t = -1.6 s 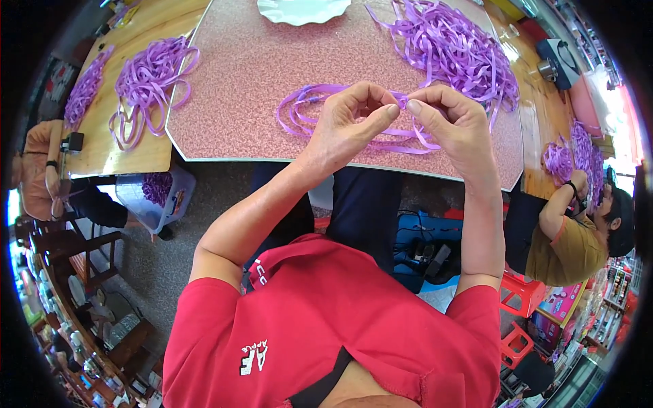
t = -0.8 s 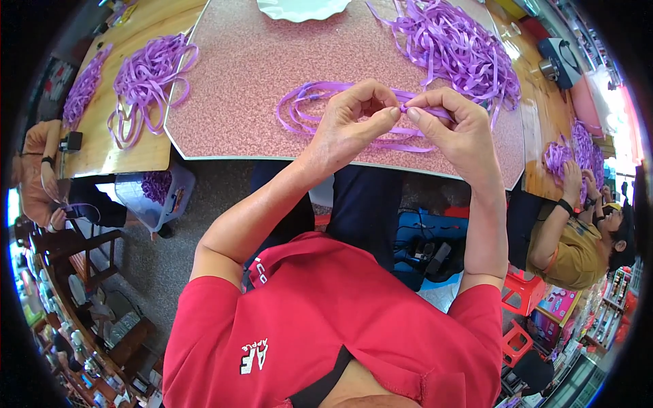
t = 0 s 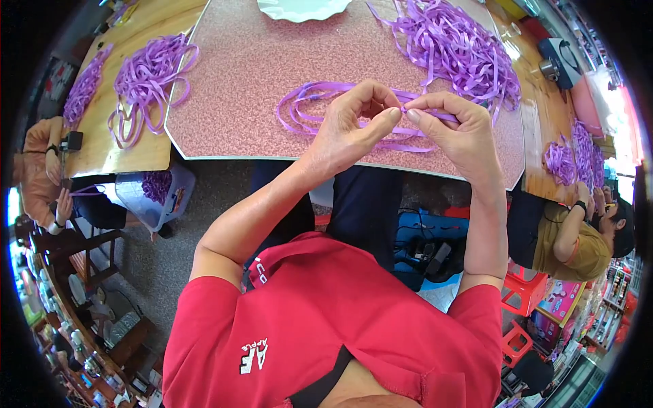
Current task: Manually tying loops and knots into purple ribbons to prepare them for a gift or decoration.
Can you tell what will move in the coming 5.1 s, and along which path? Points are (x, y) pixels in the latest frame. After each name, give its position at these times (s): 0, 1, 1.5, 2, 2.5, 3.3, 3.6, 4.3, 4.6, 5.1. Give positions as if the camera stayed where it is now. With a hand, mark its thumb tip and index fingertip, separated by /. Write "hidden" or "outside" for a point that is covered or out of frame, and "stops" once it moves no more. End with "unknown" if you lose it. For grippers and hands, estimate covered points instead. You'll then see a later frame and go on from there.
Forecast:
long looped purple ribbon: (362, 118) (362, 117) (362, 116) (374, 122) (379, 124) (393, 118) (379, 126) (381, 99) (396, 129) (354, 93)
left hand: (398, 113)/(396, 107) (396, 111)/(396, 110) (399, 112)/(398, 111) (404, 123)/(404, 103) (362, 139)/(360, 131) (388, 123)/(377, 120) (373, 139)/(356, 150) (471, 140)/(482, 121) (431, 110)/(437, 101) (267, 68)/(268, 68)
right hand: (413, 115)/(410, 106) (411, 111)/(406, 103) (414, 116)/(408, 108) (415, 116)/(409, 109) (401, 128)/(403, 131) (417, 120)/(417, 121) (406, 138)/(407, 137) (585, 182)/(573, 166) (605, 216)/(604, 205) (552, 146)/(546, 140)

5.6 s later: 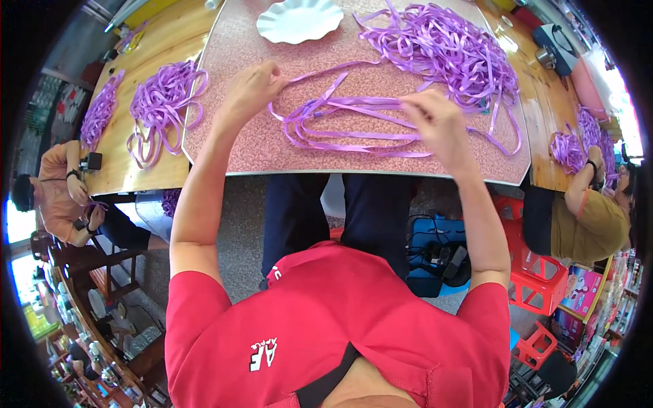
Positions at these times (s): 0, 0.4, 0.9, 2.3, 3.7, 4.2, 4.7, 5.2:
long looped purple ribbon: (357, 112) (354, 115) (366, 114) (358, 126) (350, 138) (348, 131) (354, 127) (361, 130)
purple ribbon strand: (316, 72) (305, 47) (389, 38) hidden hidden hidden hidden hidden
left hand: (287, 79)/(279, 75) (296, 52)/(287, 54) (427, 12)/(410, 10) (347, 113)/(351, 129) (337, 131)/(336, 125) (329, 102)/(337, 112) (347, 114)/(353, 122) (357, 122)/(357, 118)
right hand: (410, 107)/(409, 98) (376, 117)/(380, 112) (400, 107)/(400, 107) (362, 128)/(360, 118) (344, 112)/(341, 121) (353, 111)/(354, 110) (367, 131)/(366, 122) (369, 117)/(367, 114)

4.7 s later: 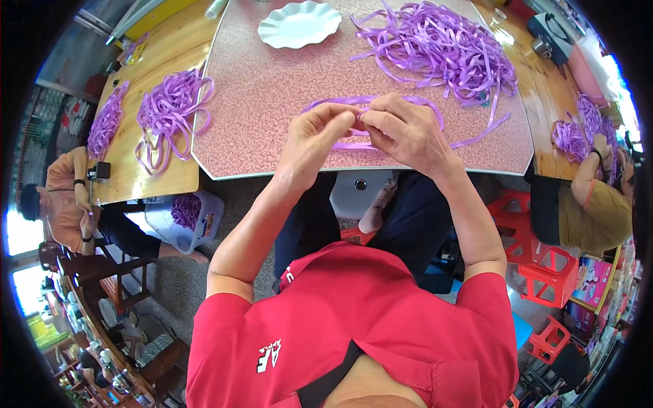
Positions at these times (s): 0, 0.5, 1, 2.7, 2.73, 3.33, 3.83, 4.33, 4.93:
left hand: (352, 112)/(358, 119) (362, 120)/(362, 116) (351, 106)/(359, 116) (355, 112)/(356, 113) (355, 112)/(356, 112) (355, 112)/(347, 105) (353, 113)/(350, 112) (351, 106)/(344, 102) (354, 103)/(361, 111)
right hand: (372, 128)/(371, 118) (373, 114)/(371, 111) (375, 113)/(370, 111) (370, 108)/(367, 108) (369, 108)/(366, 108) (372, 105)/(368, 110) (364, 111)/(359, 110) (369, 99)/(365, 105) (371, 99)/(366, 99)

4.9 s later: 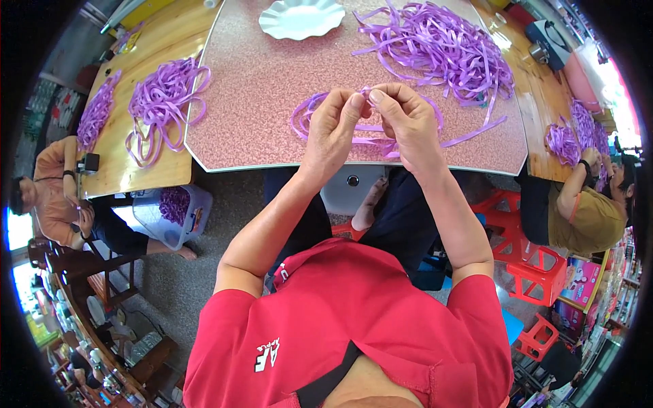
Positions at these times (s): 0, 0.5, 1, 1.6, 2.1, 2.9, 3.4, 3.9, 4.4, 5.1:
left hand: (358, 97)/(363, 105) (350, 88)/(363, 100) (356, 103)/(359, 100) (349, 103)/(354, 101) (350, 103)/(352, 100) (353, 104)/(357, 104) (351, 103)/(354, 102) (358, 107)/(356, 98) (355, 107)/(352, 100) (312, 84)/(314, 72)
right hand: (375, 94)/(370, 93) (373, 106)/(370, 106) (370, 102)/(368, 103) (367, 101)/(368, 101) (372, 99)/(366, 103) (373, 98)/(365, 103) (369, 100)/(364, 102) (378, 93)/(372, 109) (373, 97)/(367, 100) (374, 106)/(372, 100)

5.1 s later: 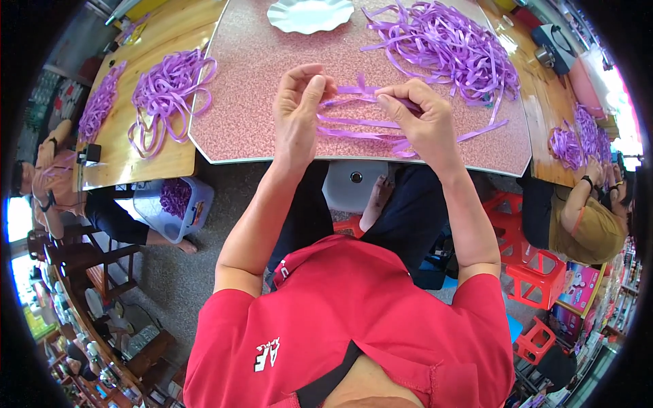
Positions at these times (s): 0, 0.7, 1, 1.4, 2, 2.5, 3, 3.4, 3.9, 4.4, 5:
long looped purple ribbon: (365, 120) (376, 122) (380, 131) (376, 128) (385, 138) (388, 125) (386, 117) (383, 117) (386, 119) (392, 121) (390, 122)
left hand: (322, 77)/(324, 65) (355, 91)/(353, 117) (380, 109)/(368, 119) (365, 95)/(369, 120) (373, 120)/(371, 126) (381, 112)/(380, 126) (376, 105)/(377, 119) (379, 95)/(382, 112) (386, 101)/(385, 107) (386, 104)/(386, 111) (384, 115)/(384, 107)
right hand: (383, 102)/(381, 96) (394, 108)/(393, 102) (386, 118)/(374, 106) (388, 121)/(386, 116) (389, 132)/(388, 122) (393, 127)/(392, 116) (396, 113)/(394, 107) (397, 112)/(396, 105) (399, 109)/(397, 101) (408, 101)/(403, 92) (397, 104)/(389, 103)

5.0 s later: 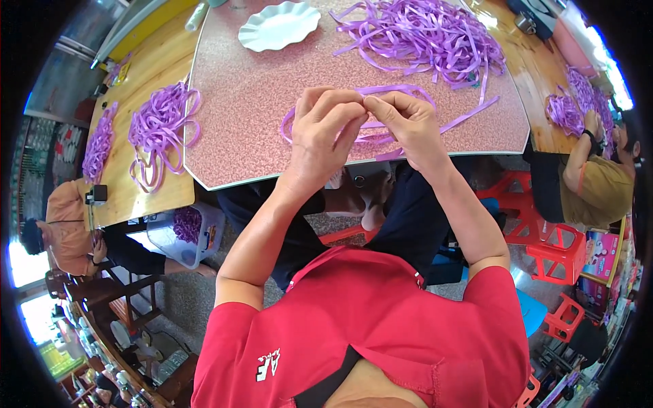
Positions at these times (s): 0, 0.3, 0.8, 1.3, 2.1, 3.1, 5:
long looped purple ribbon: (369, 122) (369, 120) (361, 123) (363, 123) (355, 124) stops
left hand: (361, 116)/(359, 109) (366, 136)/(367, 129) (352, 121)/(350, 116) (356, 127)/(354, 121) (354, 112)/(352, 110) (347, 111)/(341, 104) (343, 113)/(345, 111)
right hand: (372, 103)/(366, 103) (371, 98)/(363, 104) (369, 106)/(364, 109) (363, 110)/(358, 115) (365, 115)/(360, 105) (361, 109)/(355, 112) (357, 114)/(353, 116)

